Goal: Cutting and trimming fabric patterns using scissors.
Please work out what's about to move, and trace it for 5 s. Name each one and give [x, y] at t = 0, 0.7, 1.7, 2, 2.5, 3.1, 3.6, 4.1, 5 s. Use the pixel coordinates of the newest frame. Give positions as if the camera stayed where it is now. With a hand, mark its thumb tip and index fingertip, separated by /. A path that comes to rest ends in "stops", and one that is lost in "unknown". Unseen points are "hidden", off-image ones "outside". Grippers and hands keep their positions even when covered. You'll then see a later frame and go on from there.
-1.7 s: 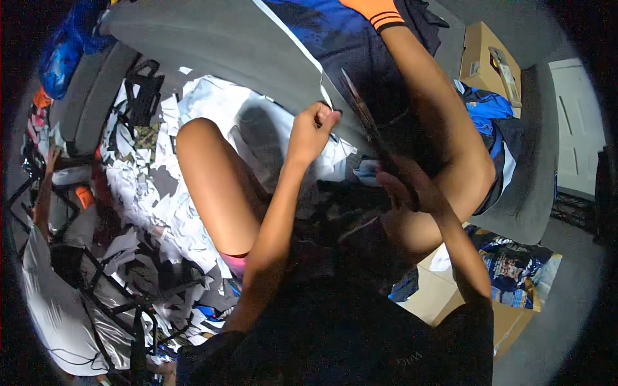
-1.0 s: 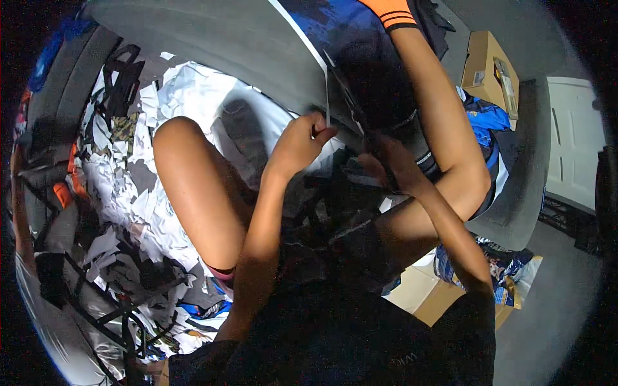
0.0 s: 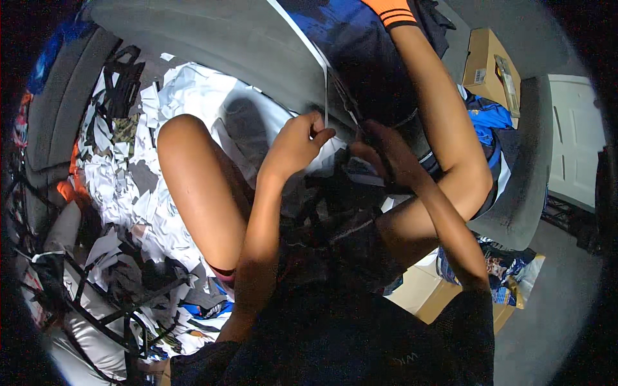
large black-handled scissors: [358, 124] [358, 121] [359, 120] [360, 119] [357, 118] [357, 116] [356, 113] stops
white fabric edge strip: [324, 71] [323, 71] [324, 71] [324, 70] [322, 70] [320, 70] [318, 70] [315, 60] [318, 63]
left hand: [327, 135]/[316, 140] [326, 135]/[316, 140] [327, 135]/[316, 138] [327, 138]/[315, 141] [326, 136]/[316, 139] [328, 136]/[318, 139] [324, 139]/[314, 142] [310, 59]/[298, 34] [317, 76]/[292, 24]

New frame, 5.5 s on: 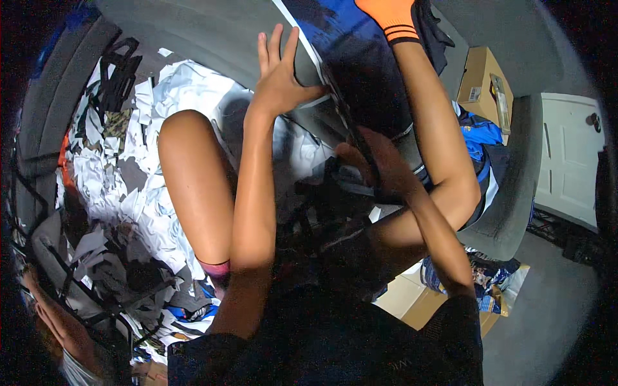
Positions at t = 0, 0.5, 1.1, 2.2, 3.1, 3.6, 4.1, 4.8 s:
large black-handled scissors: [351, 127] [349, 127] [352, 126] [347, 117] [344, 105] [343, 96] [342, 95] [340, 89]
right hand: [341, 150]/[351, 153] [340, 152]/[351, 157] [349, 153]/[351, 154] [341, 141]/[347, 145] [339, 124]/[349, 138] [343, 112]/[354, 129] [343, 111]/[355, 132] [337, 106]/[350, 122]

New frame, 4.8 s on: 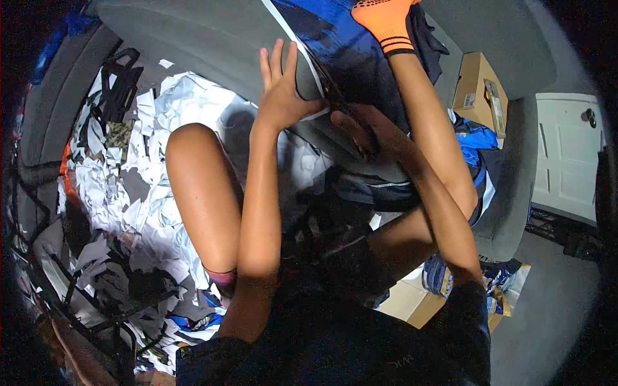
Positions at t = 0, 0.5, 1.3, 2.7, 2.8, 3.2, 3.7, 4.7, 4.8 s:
large black-handled scissors: [339, 102] [341, 102] [352, 134] [359, 133] [354, 139] [362, 140] [352, 139] [341, 113] [340, 111]
white fabric edge strip: [317, 79] [316, 78] [313, 57] [306, 59] [307, 61] [306, 59] [300, 55] [298, 51] [298, 50]
left hand: [316, 102]/[294, 45] [316, 103]/[293, 46] [358, 113]/[359, 105] [315, 99]/[293, 96] [316, 98]/[296, 98] [312, 94]/[297, 104] [308, 93]/[298, 110] [295, 92]/[286, 104] [295, 93]/[287, 103]
right hand: [337, 119]/[350, 134] [357, 93]/[365, 101] [351, 196]/[345, 174] [362, 180]/[360, 175] [361, 182]/[360, 178] [370, 168]/[364, 173] [369, 168]/[363, 180] [346, 133]/[360, 159] [344, 135]/[360, 159]

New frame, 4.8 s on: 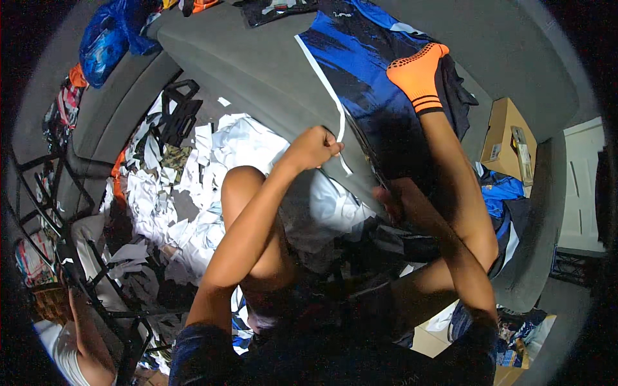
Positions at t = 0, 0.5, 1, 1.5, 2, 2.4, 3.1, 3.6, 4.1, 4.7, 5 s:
large black-handled scissors: [375, 168] [377, 168] [378, 172] [372, 157] [367, 148] [366, 146] [363, 148] [362, 138] [361, 139] [355, 125] [353, 124]
left hand: [337, 149]/[330, 157] [341, 151]/[335, 159] [342, 150]/[333, 161] [349, 154]/[341, 165] stops
right hand: [376, 190]/[390, 211] [381, 190]/[390, 210] [385, 194]/[392, 211] [391, 173]/[387, 195] [372, 170]/[388, 192] [366, 170]/[384, 192] [368, 172]/[385, 189] [374, 151]/[376, 172] [365, 157]/[382, 182] [357, 144]/[371, 165] [361, 149]/[361, 159]

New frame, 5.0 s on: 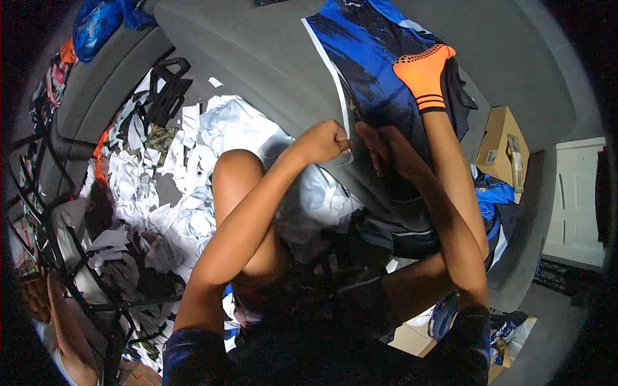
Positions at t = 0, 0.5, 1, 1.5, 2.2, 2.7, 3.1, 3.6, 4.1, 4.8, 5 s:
large black-handled scissors: [356, 114] [358, 112] [355, 105] [355, 101] [349, 91] [351, 88] [351, 87] [347, 85] [349, 89] [344, 77] [344, 76]
left hand: [345, 146]/[339, 155] [343, 145]/[337, 154] [342, 147]/[332, 153] [341, 148]/[335, 151] [342, 147]/[337, 148] [320, 59]/[309, 58] [329, 66]/[310, 30] stops
right hand: [363, 140]/[360, 150] [366, 138]/[366, 142] [357, 117]/[369, 144] [360, 107]/[364, 133] [356, 105]/[360, 126] [359, 106]/[363, 127] [369, 93]/[363, 116] [361, 87]/[353, 105] [360, 100]/[356, 121] [357, 83]/[357, 106] [349, 83]/[353, 104]

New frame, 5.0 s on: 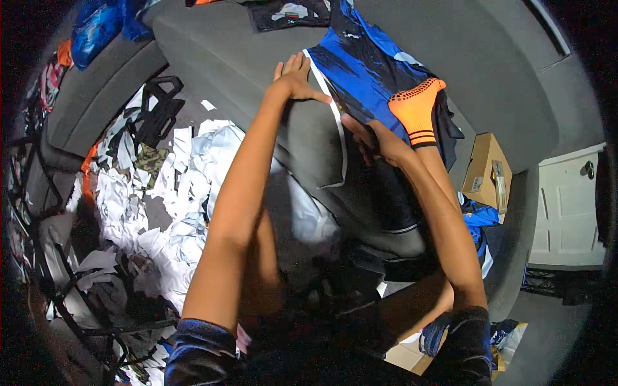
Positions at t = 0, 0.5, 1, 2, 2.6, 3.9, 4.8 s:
large black-handled scissors: [346, 114] [346, 115] [342, 102] [341, 100] stops
right hand: [351, 121]/[352, 141] [355, 118]/[363, 145] [344, 104]/[356, 134] [346, 102]/[357, 131] [344, 102]/[356, 132] [341, 105]/[355, 129] [342, 93]/[354, 124]

